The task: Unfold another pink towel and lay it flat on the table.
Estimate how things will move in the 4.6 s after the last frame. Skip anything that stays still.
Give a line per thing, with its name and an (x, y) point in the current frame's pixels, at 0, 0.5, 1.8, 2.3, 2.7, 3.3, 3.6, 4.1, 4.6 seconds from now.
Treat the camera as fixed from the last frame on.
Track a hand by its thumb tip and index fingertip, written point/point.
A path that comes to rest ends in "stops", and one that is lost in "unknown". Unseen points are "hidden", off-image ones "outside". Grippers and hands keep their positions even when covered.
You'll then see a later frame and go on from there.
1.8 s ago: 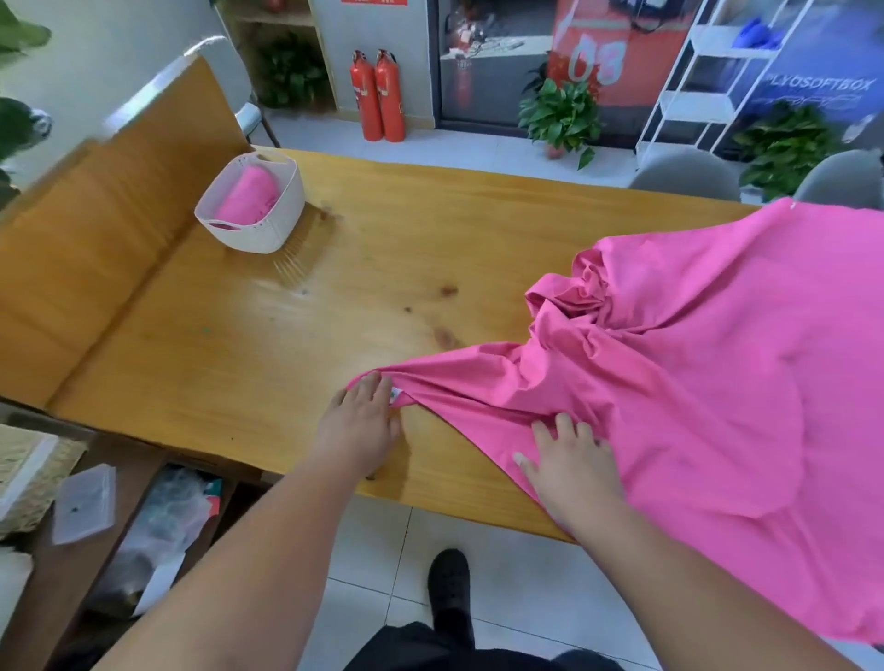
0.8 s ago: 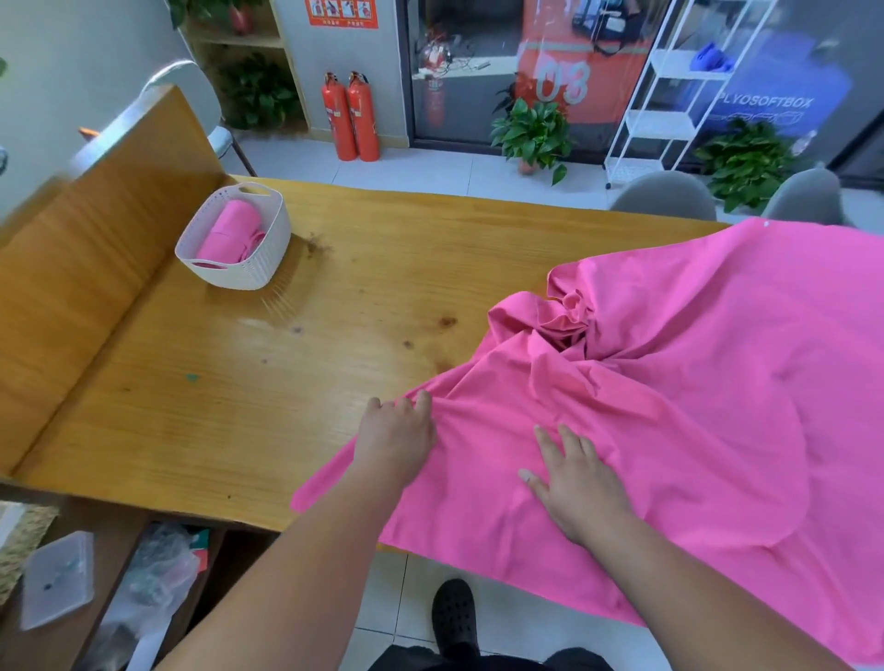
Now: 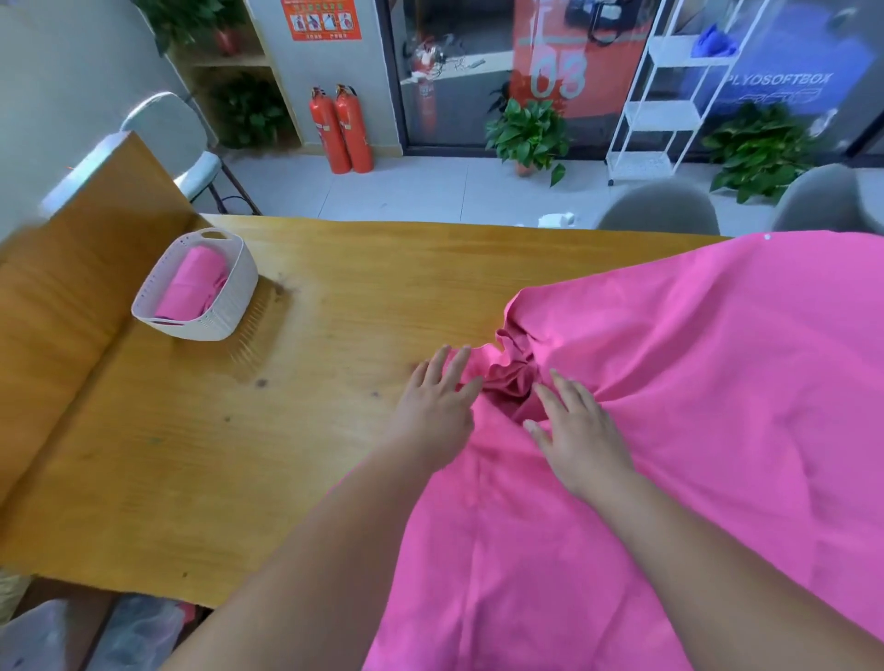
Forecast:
large pink towel: (691, 450) (646, 424) (579, 369) (534, 368) (531, 384) (543, 406) (552, 405) (568, 396) (568, 396)
left hand: (467, 411)/(479, 379) (436, 326)/(432, 299) (348, 281)/(339, 237) (352, 263)/(334, 238) (329, 343)/(315, 314) (280, 442)/(264, 401) (267, 499)/(255, 463) (336, 577)/(344, 523) (543, 613)/(556, 550)
right hand: (528, 418)/(541, 379) (515, 362)/(529, 331) (451, 275)/(481, 252) (423, 260)/(454, 236) (392, 325)/(417, 300) (380, 452)/(405, 412) (393, 528)/(417, 473) outside/(478, 599) outside/(681, 638)

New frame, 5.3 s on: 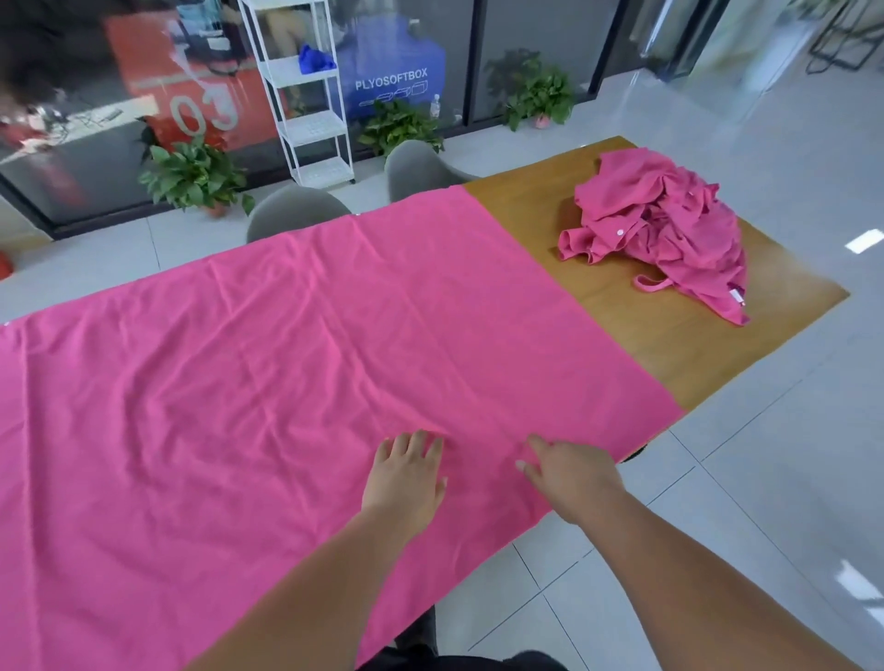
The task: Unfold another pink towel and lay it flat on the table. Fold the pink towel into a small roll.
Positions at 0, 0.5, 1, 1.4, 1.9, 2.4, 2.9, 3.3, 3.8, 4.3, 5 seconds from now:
large pink towel: (276, 415) (276, 415) (276, 415) (276, 415) (276, 415) (276, 415) (276, 415) (276, 415) (276, 415) (276, 415) (290, 454)
left hand: (443, 471)/(437, 432) (494, 446)/(472, 409) (549, 453)/(514, 410) (490, 459)/(447, 418) outside/(157, 652) outside outside outside outside outside outside
right hand: (521, 462)/(536, 445) (577, 407)/(581, 375) (613, 414)/(606, 363) (535, 418)/(521, 362) (291, 618)/(276, 528) outside outside outside outside outside outside

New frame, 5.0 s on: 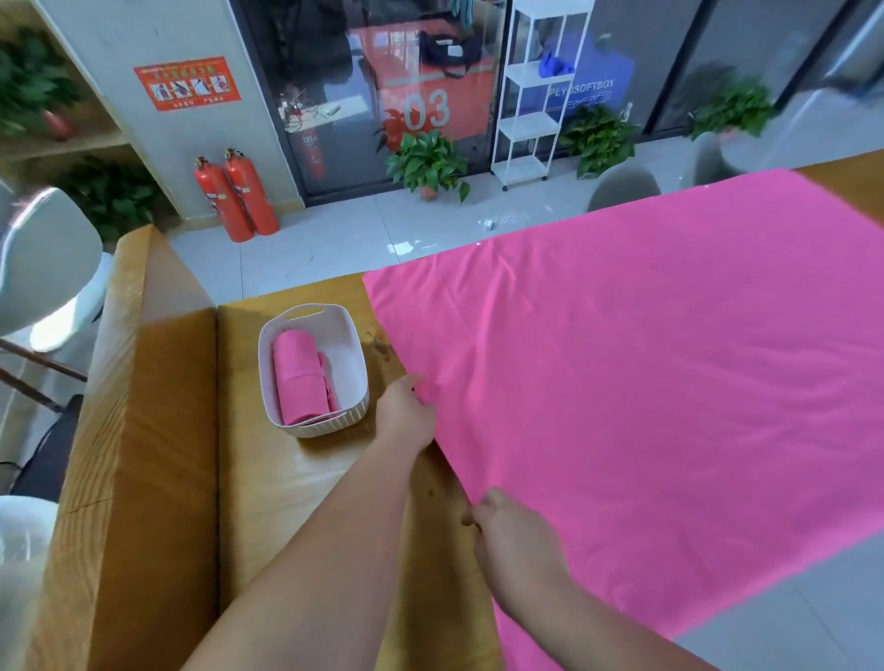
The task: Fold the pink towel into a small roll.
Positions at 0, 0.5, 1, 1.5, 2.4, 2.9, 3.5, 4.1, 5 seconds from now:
large pink towel: (649, 380) (671, 375) (755, 364) (772, 346) (726, 345) (728, 324) (670, 351) (670, 355) (694, 343)
left hand: (424, 404)/(422, 381) (460, 359)/(434, 330) (609, 238)/(556, 252) (845, 189)/(788, 219) outside outside outside outside outside
right hand: (492, 531)/(465, 516) (514, 507)/(512, 481) (717, 389)/(717, 348) outside outside outside outside outside outside

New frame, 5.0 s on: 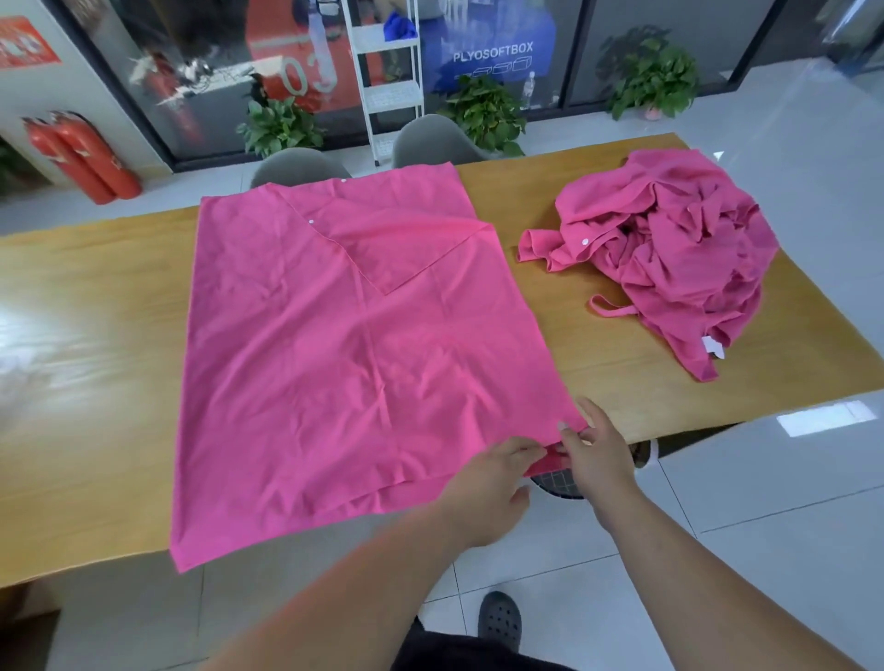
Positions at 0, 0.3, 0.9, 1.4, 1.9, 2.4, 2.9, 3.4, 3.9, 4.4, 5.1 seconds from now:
large pink towel: (366, 353) (370, 351) (363, 362) (365, 351) (369, 357) (367, 360) (377, 362) (388, 369) (375, 367) (354, 367) (339, 389)
left hand: (520, 485)/(539, 449) (439, 498)/(427, 456) (338, 505)/(339, 498) (371, 518)/(364, 518) (364, 506)/(364, 515) (349, 525)/(355, 528) (341, 531)/(347, 537) (351, 538)/(354, 544) (290, 546)/(302, 564) (199, 575)/(199, 581) (171, 584)/(170, 589)
right hand: (561, 420)/(577, 394) (562, 410)/(556, 404) (557, 459)/(546, 449) (574, 462)/(582, 448) (572, 462)/(578, 453) (579, 471)/(579, 476) (591, 433)/(585, 439) (607, 455)/(591, 456) (496, 496)/(494, 495) (399, 530)/(405, 532) (391, 540)/(396, 537)

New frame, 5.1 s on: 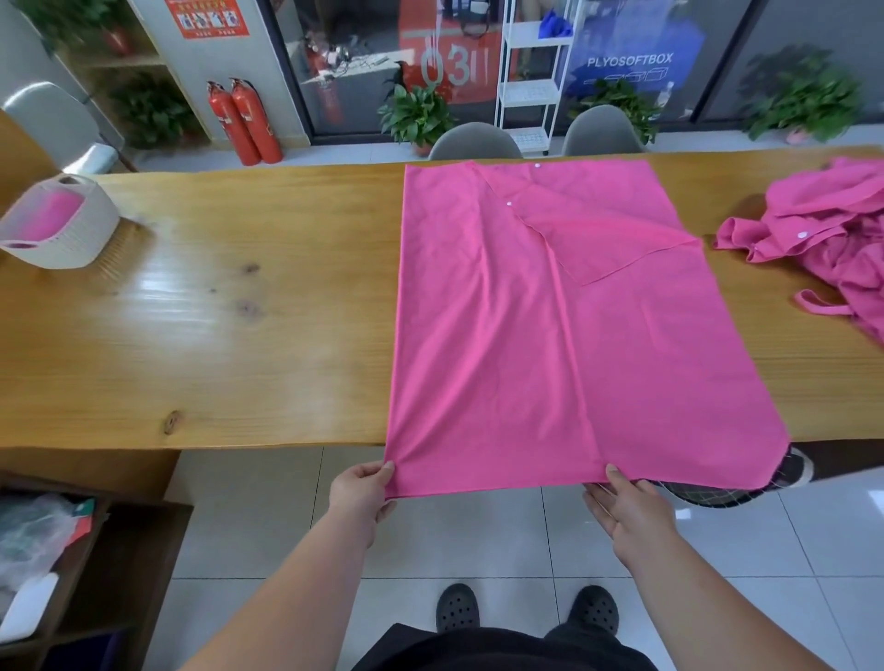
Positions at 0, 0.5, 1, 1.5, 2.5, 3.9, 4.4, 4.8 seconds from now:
large pink towel: (566, 325) (570, 312) (558, 318) (529, 359) (521, 363) (516, 341) (529, 328) (526, 329)
left hand: (391, 468)/(388, 472) (408, 327)/(408, 340) (401, 372)/(402, 375) (341, 511)/(340, 520) (466, 410)/(456, 371) (501, 270)/(493, 246) (509, 250)/(502, 249) (506, 251)/(491, 244)
right hand: (604, 470)/(603, 470) (615, 440)/(614, 436) (613, 460)/(610, 452) (586, 536)/(579, 538) (609, 420)/(599, 382) (638, 261)/(647, 259) (632, 252)/(642, 243) (626, 252)/(635, 254)

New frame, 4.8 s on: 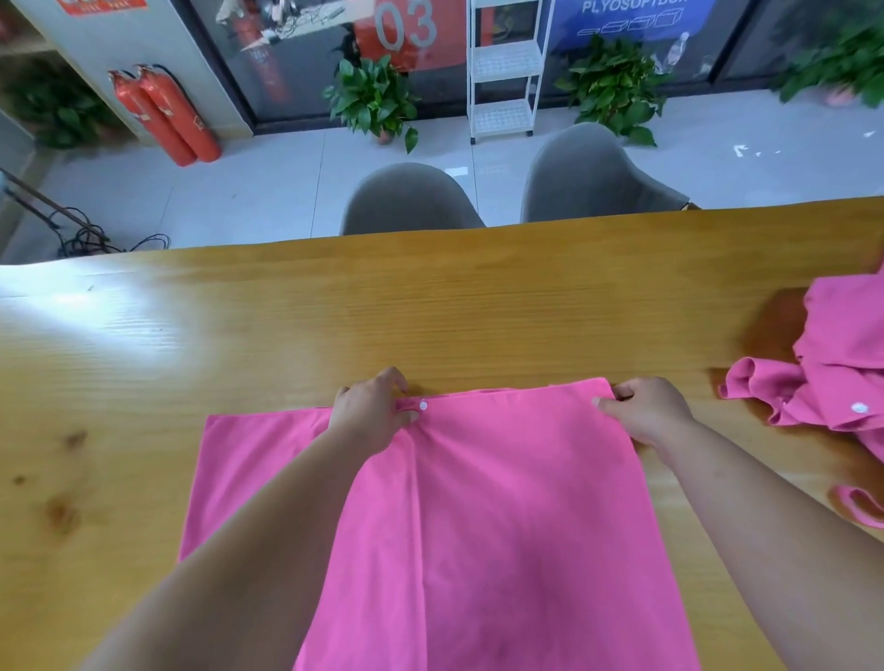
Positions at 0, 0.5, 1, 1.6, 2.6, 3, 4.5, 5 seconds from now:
large pink towel: (442, 546) (452, 543) (450, 576) (437, 640) (464, 598) (461, 563) (417, 549) (396, 557)
left hand: (421, 407)/(402, 393) (414, 406)/(402, 402) (383, 404)/(381, 407) (362, 404)/(364, 406) (394, 386)/(392, 388) (426, 442)/(438, 409) (234, 417)/(215, 420) (197, 411)/(187, 411)
right hand: (593, 401)/(606, 404) (610, 406)/(622, 388) (649, 402)/(661, 391) (643, 475)/(653, 453) (679, 387)/(691, 395) (633, 407)/(637, 396) (412, 440)/(436, 397) (413, 436)/(429, 397)

